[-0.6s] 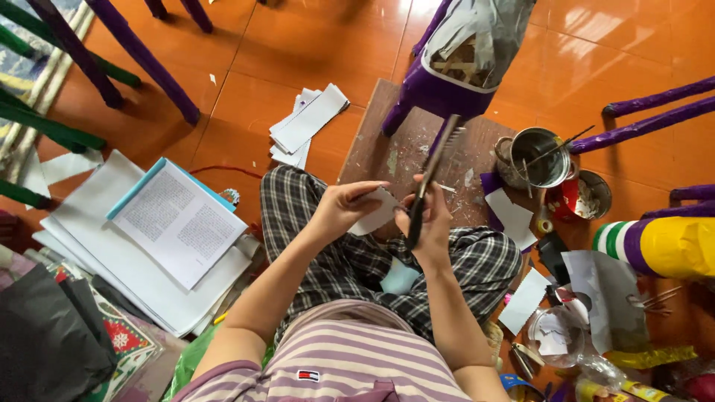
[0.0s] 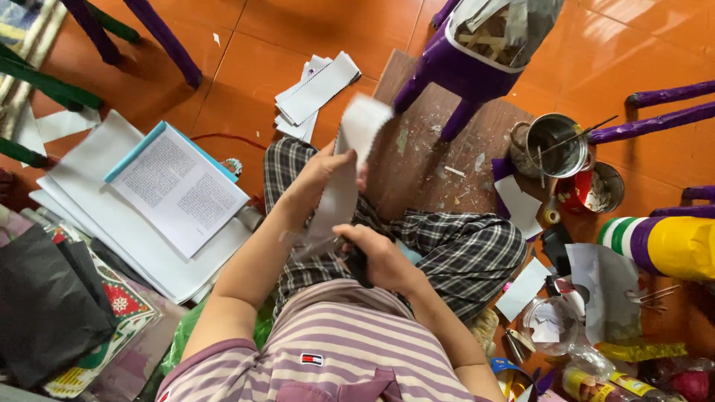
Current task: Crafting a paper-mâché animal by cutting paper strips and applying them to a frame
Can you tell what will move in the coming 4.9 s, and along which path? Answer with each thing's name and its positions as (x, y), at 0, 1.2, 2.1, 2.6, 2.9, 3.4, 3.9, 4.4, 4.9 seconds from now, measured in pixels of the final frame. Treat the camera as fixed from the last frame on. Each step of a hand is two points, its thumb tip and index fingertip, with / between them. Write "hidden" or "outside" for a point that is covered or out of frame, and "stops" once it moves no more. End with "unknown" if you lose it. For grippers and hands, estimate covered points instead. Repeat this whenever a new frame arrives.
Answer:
black-handled pinking scissors: (353, 255) (384, 217) (486, 164) (492, 184) stops
white zigzag-edged paper strip: (344, 173) (353, 166) (361, 174) (437, 196) (425, 198) (429, 199) (419, 171) (410, 167) (411, 168)
thin wooden glue stick: (541, 168) (541, 168) (541, 168) (541, 168) (538, 168) (546, 159) (525, 164) (479, 159) (431, 154)
left hand: (362, 150)/(357, 137) (324, 173)/(351, 158) (370, 171)/(367, 160) (402, 204)/(404, 200) (399, 198)/(408, 193) (403, 191)/(411, 193) (393, 178)/(392, 176) (396, 187)/(393, 180) (406, 190)/(398, 187)
right hand: (344, 257)/(336, 227) (397, 240)/(366, 218) (473, 177)/(488, 169) (480, 172)/(477, 164) (537, 177)/(549, 179) (538, 179)/(544, 179) (522, 193)/(523, 188) (494, 229)/(492, 221) (436, 194)/(438, 182)

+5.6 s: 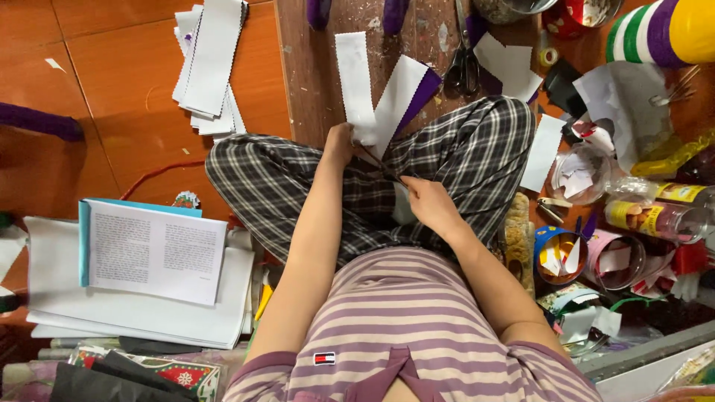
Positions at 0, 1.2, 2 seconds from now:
thin wooden glue stick: (379, 164) (388, 74) (505, 28)
left hand: (355, 126)/(352, 131) (357, 136)/(341, 119) (361, 132)/(358, 127)
right hand: (410, 193)/(398, 180) (398, 108)/(388, 82) (511, 37)/(493, 33)

